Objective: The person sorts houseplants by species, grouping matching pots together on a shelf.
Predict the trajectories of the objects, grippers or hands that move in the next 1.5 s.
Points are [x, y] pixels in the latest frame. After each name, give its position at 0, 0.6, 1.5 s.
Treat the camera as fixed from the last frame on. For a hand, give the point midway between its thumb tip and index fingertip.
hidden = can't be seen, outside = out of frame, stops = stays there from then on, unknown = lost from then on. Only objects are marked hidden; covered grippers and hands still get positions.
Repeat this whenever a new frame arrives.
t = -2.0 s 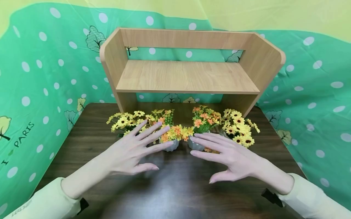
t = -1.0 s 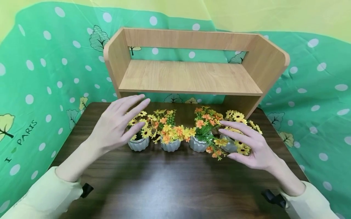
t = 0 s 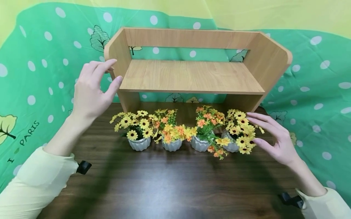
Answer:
left hand: [122, 68] [109, 57] [115, 44]
right hand: [256, 128] [270, 123] [276, 118]

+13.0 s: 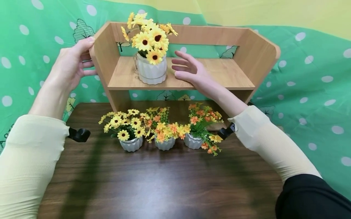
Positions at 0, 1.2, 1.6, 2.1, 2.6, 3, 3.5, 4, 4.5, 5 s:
right hand: [181, 61] [183, 78] [172, 90] [157, 107] [147, 122] [143, 134] [136, 147] [134, 161] [135, 169] [142, 157]

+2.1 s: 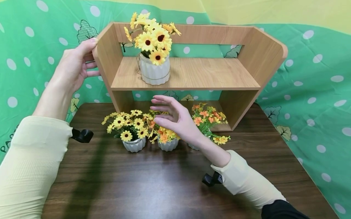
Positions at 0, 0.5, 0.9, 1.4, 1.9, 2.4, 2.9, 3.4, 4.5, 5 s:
right hand: [160, 108] [150, 123] [145, 135] [139, 148] [137, 162] [138, 170] [145, 157] [147, 148] [139, 148] [137, 146]

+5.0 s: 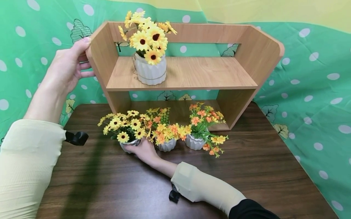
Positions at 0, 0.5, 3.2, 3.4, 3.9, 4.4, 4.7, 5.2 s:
spreading yellow daisies in white pot: [127, 131] [127, 132] [144, 128] [154, 125] [185, 112] [211, 86] [219, 71] [223, 56]
right hand: [134, 147] [133, 145] [157, 134] [166, 130] [196, 119] [217, 92] [225, 77] [230, 64]

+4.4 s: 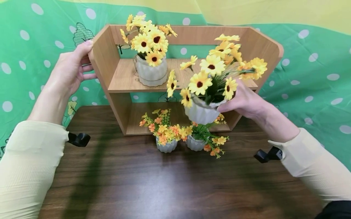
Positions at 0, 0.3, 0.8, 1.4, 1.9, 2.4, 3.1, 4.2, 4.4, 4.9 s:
spreading yellow daisies in white pot: [211, 87] [219, 73] [223, 57] [217, 52] stops
right hand: [217, 93] [225, 78] [230, 66] [223, 58] [222, 59] [222, 59] [222, 58] [222, 60] [228, 59] [234, 64]

